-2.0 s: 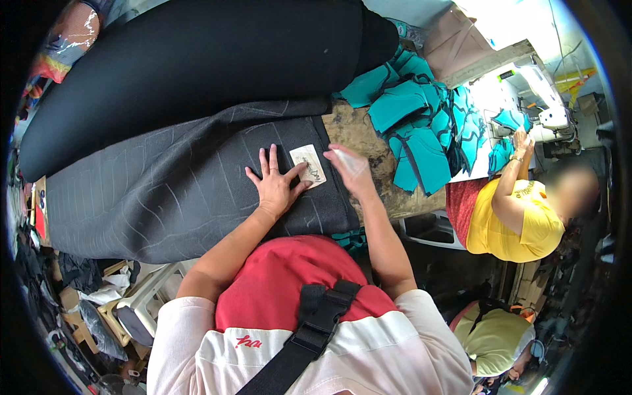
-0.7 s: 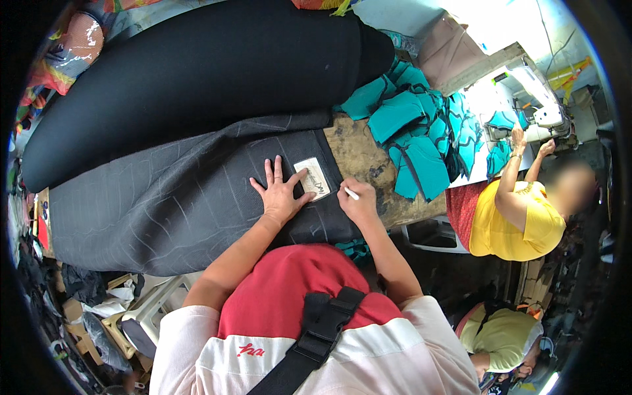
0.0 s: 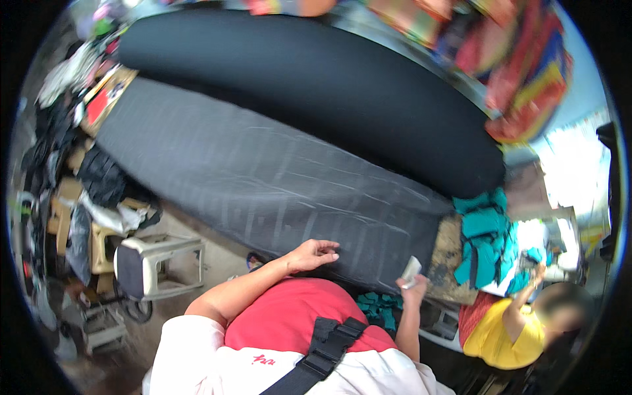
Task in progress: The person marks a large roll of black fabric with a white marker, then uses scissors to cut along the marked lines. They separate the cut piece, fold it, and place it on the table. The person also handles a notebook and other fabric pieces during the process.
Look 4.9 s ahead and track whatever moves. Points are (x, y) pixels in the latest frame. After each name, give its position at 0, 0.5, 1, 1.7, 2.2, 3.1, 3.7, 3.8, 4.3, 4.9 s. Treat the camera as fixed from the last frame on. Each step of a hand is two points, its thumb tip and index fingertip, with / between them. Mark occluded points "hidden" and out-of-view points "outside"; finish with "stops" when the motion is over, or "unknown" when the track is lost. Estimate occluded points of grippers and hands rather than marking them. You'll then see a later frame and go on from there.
white marker pen: (408, 276) (234, 233) (144, 157) (109, 93) (116, 71) hidden hidden hidden hidden hidden
small white pattern card: (412, 269) (223, 207) (145, 152) (106, 91) (109, 80) hidden hidden hidden hidden hidden
blue-handled scissors: hidden (115, 88) (115, 88) (116, 85) (124, 84) (202, 226) (359, 308) (385, 313) (433, 302) (440, 285)
left hand: (336, 257)/(338, 246) (229, 219)/(242, 208) (151, 162)/(158, 156) (108, 88)/(103, 90) (119, 101)/(113, 95) (193, 140)/(188, 122) (186, 129)/(179, 114) (195, 126)/(180, 115) (293, 200)/(281, 176) (290, 199)/(279, 179)
right hand: (399, 280)/(417, 275) (232, 238)/(235, 213) (149, 174)/(145, 142) (119, 101)/(123, 96) (126, 98)/(128, 98) (194, 236)/(209, 232) (348, 302)/(343, 307) (375, 306)/(369, 312) (422, 319)/(428, 316) (435, 299)/(444, 291)

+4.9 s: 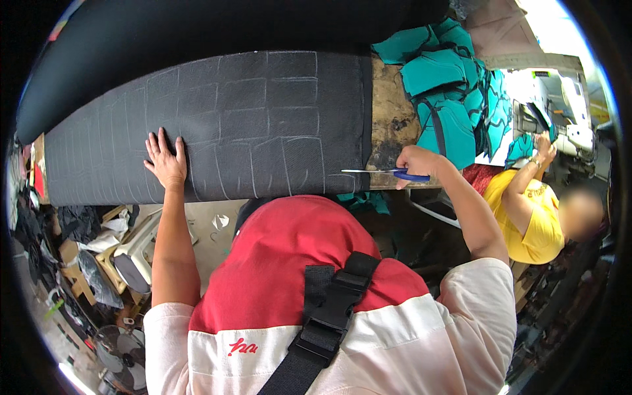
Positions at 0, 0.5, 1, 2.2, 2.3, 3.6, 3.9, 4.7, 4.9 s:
blue-handled scissors: (392, 173) (393, 173) (389, 176) (357, 196) (355, 197) (315, 187) (311, 174) (310, 141) (309, 121)
right hand: (397, 189)/(409, 175) (401, 197)/(408, 183) (395, 199)/(409, 184) (363, 217)/(384, 199) (352, 215)/(376, 197) (318, 178)/(327, 195) (317, 168)/(324, 189) (317, 132)/(323, 151) (315, 121)/(322, 142)

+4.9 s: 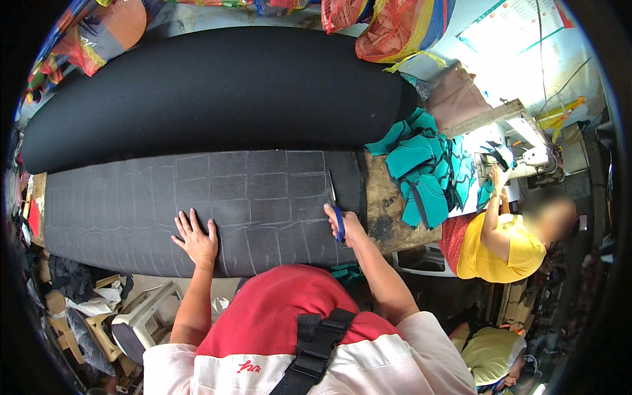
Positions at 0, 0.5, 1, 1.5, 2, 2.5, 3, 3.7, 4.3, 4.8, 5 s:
blue-handled scissors: (336, 207) (335, 196) (334, 188) (336, 246) (354, 259) (359, 246) (355, 234) (361, 214) (357, 214) (324, 216) (320, 216)
large black fabric roll: (225, 91) (225, 91) (225, 91) (228, 123) (242, 159) (242, 114) (238, 89) (233, 108) stops
dark fabric sheet with white markings: (205, 212) (205, 216) (197, 218) (190, 257) (222, 228) (222, 228) (222, 228) (222, 228) (212, 246) (212, 247) (205, 246)
left hand: (208, 222)/(189, 210) (173, 254)/(170, 272) (175, 265)/(187, 281) (183, 311)/(196, 323) (189, 269)/(152, 264) (186, 103)/(149, 74) (238, 61)/(214, 29) (164, 173)/(137, 168) (168, 239)/(150, 249) (166, 242)/(151, 249) (163, 246)/(150, 250)
right hand: (325, 207)/(330, 224) (323, 192)/(328, 208) (323, 185)/(329, 201) (328, 244)/(330, 258) (350, 258)/(346, 268) (360, 253)/(355, 262) (357, 240)/(352, 251) (368, 228)/(381, 220) (365, 231)/(375, 220) (338, 234)/(347, 220) (333, 235)/(340, 219)

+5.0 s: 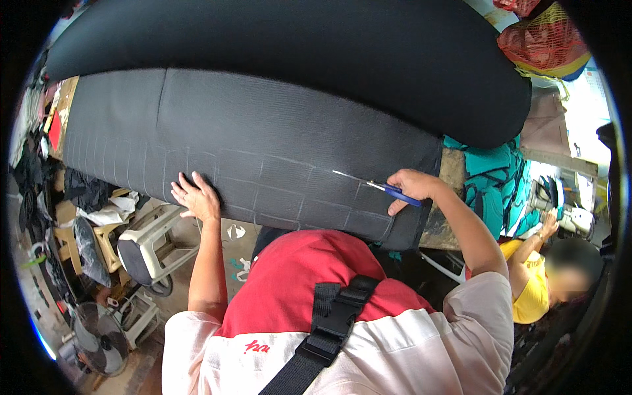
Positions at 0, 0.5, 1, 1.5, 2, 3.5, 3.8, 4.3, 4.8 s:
blue-handled scissors: (380, 187) (371, 184) (348, 176) (311, 162) (283, 158) (201, 146) (189, 146) (171, 144) (159, 145)
dark fabric sheet with white markings: (242, 183) (215, 176) (210, 177) (201, 177) (186, 173) (159, 167) (150, 164) (139, 163) (127, 161)
left hand: (193, 173)/(177, 174) (125, 151)/(112, 155) (127, 148)/(116, 156) (128, 149)/(117, 157) (130, 151)/(120, 156) (103, 145)/(98, 150) (100, 149)/(95, 152) (87, 141)/(80, 143) (86, 142)/(81, 145)
right hand: (388, 212)/(400, 197) (377, 214)/(387, 197) (353, 203)/(366, 186) (313, 188)/(328, 173) (288, 185)/(305, 167) (199, 169)/(220, 153) (182, 169)/(207, 156) (165, 165)/(184, 152) (152, 163)/(171, 150)

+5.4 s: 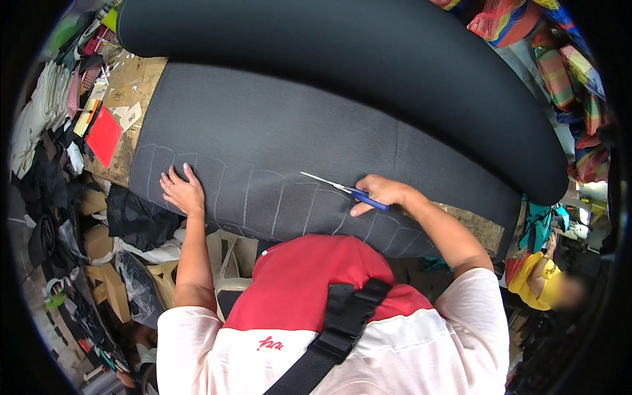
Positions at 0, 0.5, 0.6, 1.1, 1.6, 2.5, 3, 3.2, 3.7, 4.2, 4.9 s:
blue-handled scissors: (349, 191) (317, 182) (305, 179) (274, 169) (234, 157) (181, 146) (156, 143) (153, 142) (169, 118) (216, 90) (216, 90)
dark fabric sheet with white markings: (281, 204) (253, 196) (249, 195) (224, 189) (201, 180) (182, 174) (185, 178) (185, 177) (185, 171) (198, 174) (149, 95)
left hand: (186, 165)/(169, 167) (240, 216)/(223, 195) (240, 216)/(225, 195) (223, 198)/(227, 189) (222, 201)/(224, 187) (213, 193)/(230, 189) (220, 192)/(238, 185) (219, 189)/(236, 181) (218, 176)/(236, 168) (160, 183)/(171, 196) (62, 91)/(60, 58)
right hand: (348, 215)/(363, 202) (318, 206)/(335, 192) (309, 205)/(329, 193) (278, 194)/(299, 183) (245, 183)/(266, 171) (191, 167)/(212, 156) (163, 162)/(184, 153) (159, 159)/(180, 151) (179, 130)/(197, 118) (259, 197)/(276, 192) (364, 80)/(381, 76)

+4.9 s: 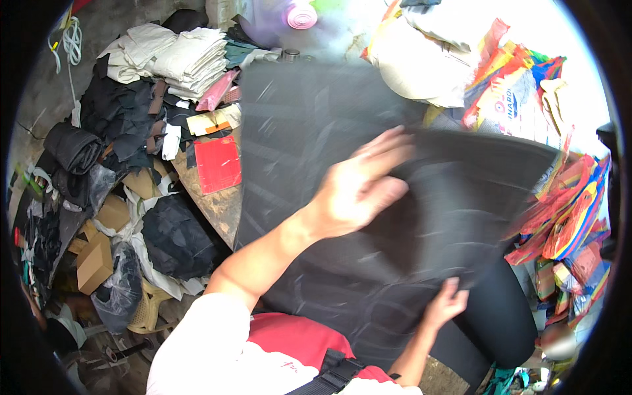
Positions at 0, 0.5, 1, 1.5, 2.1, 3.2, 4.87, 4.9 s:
dark fabric sheet with white markings: (355, 222) (422, 270) (395, 302) (397, 309) (412, 323) (407, 335) (462, 267) (463, 264)
left hand: (392, 206)/(394, 168) (286, 290)/(270, 275) (289, 294)/(275, 282) (330, 248)/(316, 238) (441, 264)/(438, 109) (510, 297)/(515, 117) (479, 82)/(475, 49) (479, 81)/(479, 48)
right hand: (451, 282)/(455, 279) (410, 357)/(407, 355) (390, 360)/(411, 360) (463, 336)/(473, 335) (513, 369)/(515, 363) (479, 368)/(478, 365) (591, 262)/(593, 261) (588, 262)/(593, 258)

